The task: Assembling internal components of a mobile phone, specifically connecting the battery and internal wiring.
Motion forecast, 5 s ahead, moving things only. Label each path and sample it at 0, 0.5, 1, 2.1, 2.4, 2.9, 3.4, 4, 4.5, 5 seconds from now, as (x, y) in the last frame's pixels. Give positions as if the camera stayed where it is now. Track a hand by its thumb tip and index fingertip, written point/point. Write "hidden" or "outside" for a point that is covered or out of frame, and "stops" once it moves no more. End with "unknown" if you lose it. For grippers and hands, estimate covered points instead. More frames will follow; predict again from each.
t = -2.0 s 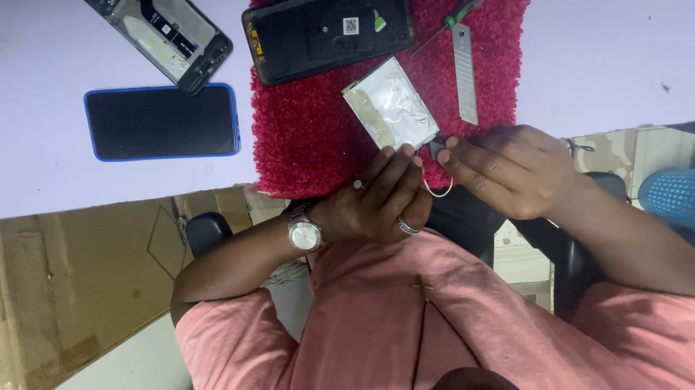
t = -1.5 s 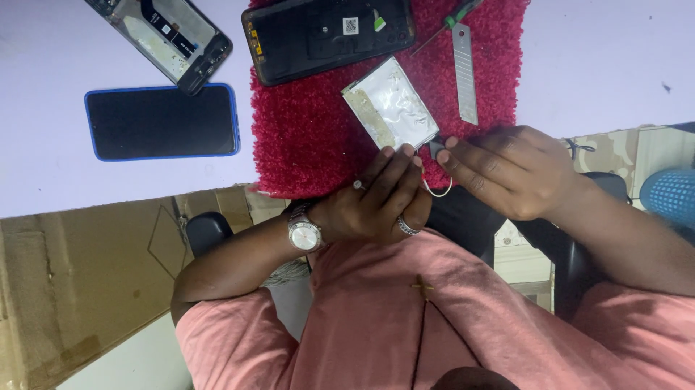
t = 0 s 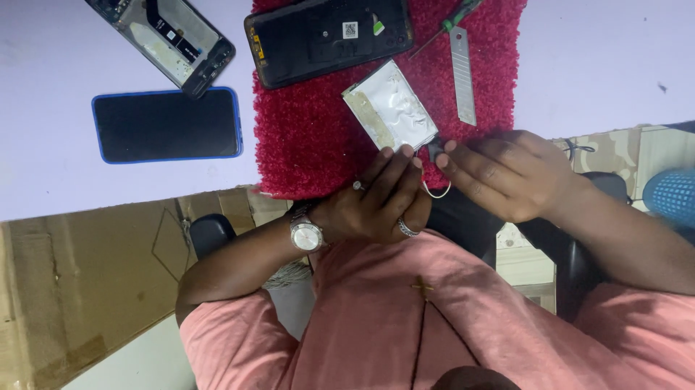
silver Infinix phone battery: (391, 108) (389, 118) (402, 140) (437, 184) (435, 201) (493, 319) (502, 342) (506, 336) (505, 340) (437, 219)
thin wire leads with metal blade tip: (437, 167) (481, 130) (464, 138) stops
left hand: (425, 190)/(418, 186) (372, 160)/(385, 154) (384, 125)/(452, 104) (396, 173)/(412, 117) (393, 192)/(385, 172) (426, 356)/(458, 328) (428, 371)/(454, 351) (421, 363)/(457, 338) (423, 367)/(460, 338) (395, 199)/(383, 189)
right hand: (459, 168)/(441, 159) (498, 114)/(495, 111) (465, 131)/(484, 111) (450, 184)/(476, 159) (453, 203)/(482, 181) (498, 315)/(498, 292) (514, 310)/(475, 302) (522, 314)/(475, 297) (519, 315)/(470, 297) (460, 229)/(483, 198)

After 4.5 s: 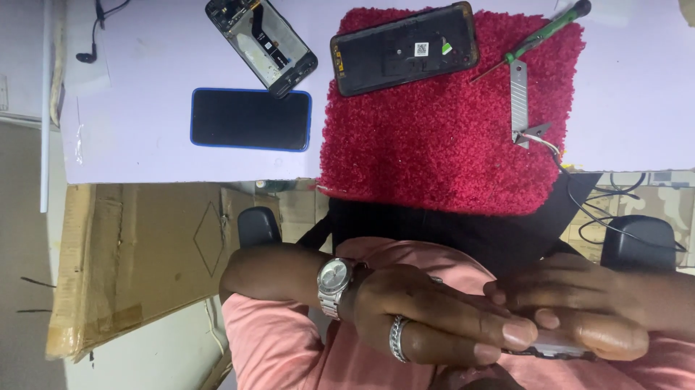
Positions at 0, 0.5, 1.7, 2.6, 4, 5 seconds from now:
silver Infinix phone battery: (552, 346) (491, 219) (533, 275) (582, 377) (541, 297) (468, 256)
left hand: (465, 357)/(510, 326) (459, 187)/(450, 176) (457, 275)/(489, 267) (543, 352)/(577, 351) (478, 263)/(515, 252) (480, 227)/(492, 204)
right hand: (564, 330)/(513, 307) (508, 238)/(535, 209) (511, 286)/(540, 278) (608, 385)/(554, 344) (528, 316)/(525, 286) (466, 281)/(471, 276)

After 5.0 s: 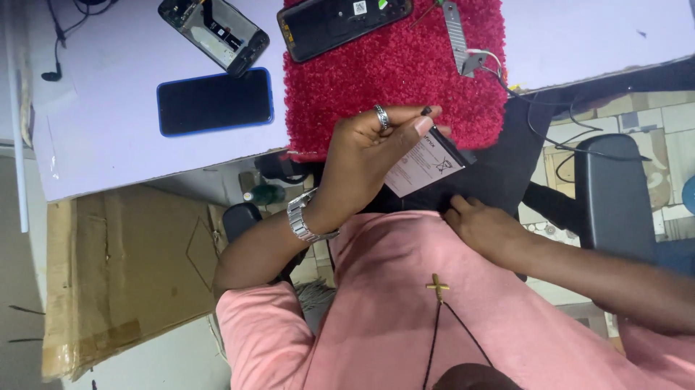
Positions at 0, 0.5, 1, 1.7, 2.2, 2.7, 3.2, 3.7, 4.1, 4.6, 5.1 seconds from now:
silver Infinix phone battery: (424, 163) (411, 180) (409, 185) (408, 215) hidden hidden hidden hidden hidden hidden (417, 203)
left hand: (425, 128)/(434, 110) (423, 143)/(432, 130) (427, 150)/(436, 141) (422, 191)/(426, 191) (432, 203)/(424, 211) (437, 207)/(415, 217) (438, 210)/(413, 224) (436, 210)/(411, 224) (436, 212)/(412, 225) (436, 211)/(413, 223) (420, 184)/(430, 180)
right hand: (452, 232)/(456, 228) (484, 204)/(475, 198) (436, 245)/(432, 228) (461, 222)/(473, 211) (439, 202)/(449, 194) (438, 208)/(449, 203) (437, 213)/(448, 210) (437, 218)/(447, 213) (439, 218)/(448, 214) (439, 218)/(449, 212) (450, 231)/(452, 208)

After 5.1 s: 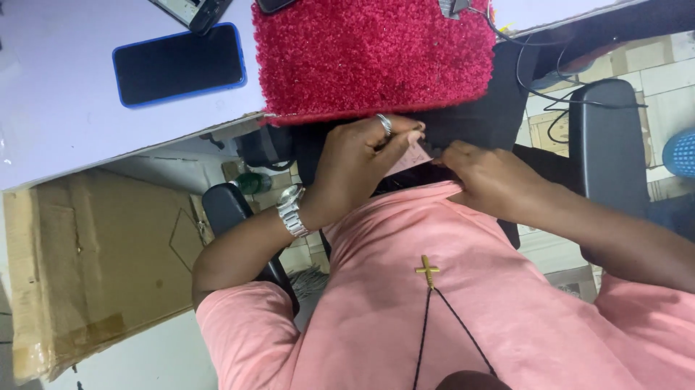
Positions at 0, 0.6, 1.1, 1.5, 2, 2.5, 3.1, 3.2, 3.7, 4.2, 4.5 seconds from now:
silver Infinix phone battery: (410, 156) (417, 116) (478, 69) (467, 64) (473, 20) (472, 12) (478, 10) (482, 7) (477, 2) (459, 30) outside
left hand: (414, 135)/(423, 130) (378, 96)/(382, 67) (428, 102)/(438, 66) (440, 41)/outside (429, 18)/outside (438, 31)/outside (434, 24)/outside (431, 25)/outside (442, 36)/outside (427, 26)/(436, 8) (405, 13)/outside
right hand: (447, 191)/(447, 166) (430, 137)/(448, 94) (477, 98)/(475, 67) (477, 91)/(474, 75) (479, 26)/(459, 23) (474, 8)/(456, 18) (472, 7)/(459, 15) (468, 15)/(457, 19) (468, 27)/(460, 17) (456, 57)/(450, 15) (507, 21)/outside

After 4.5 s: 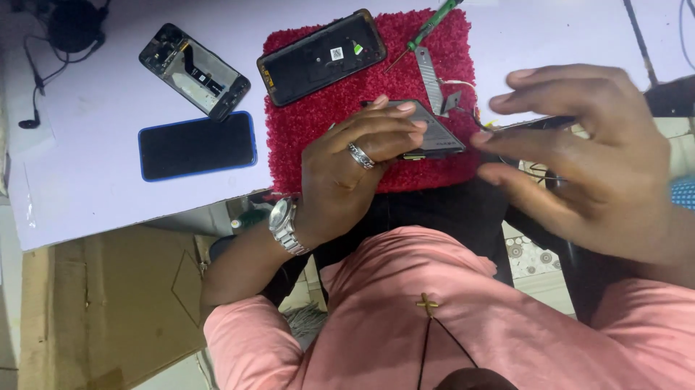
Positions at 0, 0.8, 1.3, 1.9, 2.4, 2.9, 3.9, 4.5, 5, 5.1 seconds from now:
silver Infinix phone battery: (430, 135) (423, 140) (431, 164) (426, 164) (421, 165) (421, 167) (413, 172) (417, 174) (412, 174) (408, 156)
left hand: (397, 145)/(419, 141) (396, 145)/(420, 146) (413, 158)/(420, 148) (408, 155)/(415, 150) (396, 151)/(415, 153) (398, 154)/(413, 153) (386, 151)/(413, 162) (389, 154)/(413, 157) (391, 153)/(411, 162) (383, 144)/(404, 148)
right hand: (482, 167)/(486, 139) (437, 162)/(443, 157) (440, 157)/(440, 165) (442, 170)/(434, 166) (440, 174)/(434, 172) (436, 171)/(430, 172) (435, 176)/(436, 179) (426, 176)/(432, 181) (427, 178)/(429, 182) (426, 165)/(426, 162)

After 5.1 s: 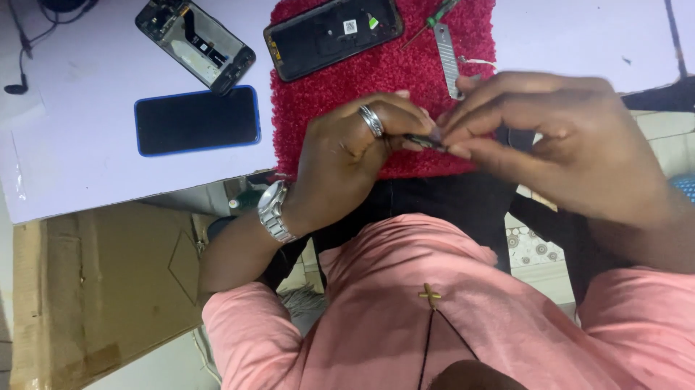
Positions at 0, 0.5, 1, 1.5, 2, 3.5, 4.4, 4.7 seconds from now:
silver Infinix phone battery: (428, 139) (398, 86) (399, 80) (397, 79) (409, 86) (407, 93) (408, 89) (415, 87)
thin wire leads with metal blade tip: (477, 67) (477, 67) (477, 67) (477, 58) (443, 110) (434, 115) (434, 109) (430, 117)
left hand: (400, 125)/(423, 129) (387, 99)/(383, 86) (387, 93)/(383, 83) (387, 93)/(383, 82) (383, 98)/(392, 85) (386, 103)/(400, 99) (392, 101)/(402, 75) (394, 104)/(417, 91)
right hand: (448, 149)/(447, 146) (490, 49)/(493, 35) (472, 58)/(477, 54) (485, 37)/(492, 41) (441, 102)/(453, 94) (438, 108)/(435, 106) (441, 110)/(433, 100) (423, 124)/(433, 105)

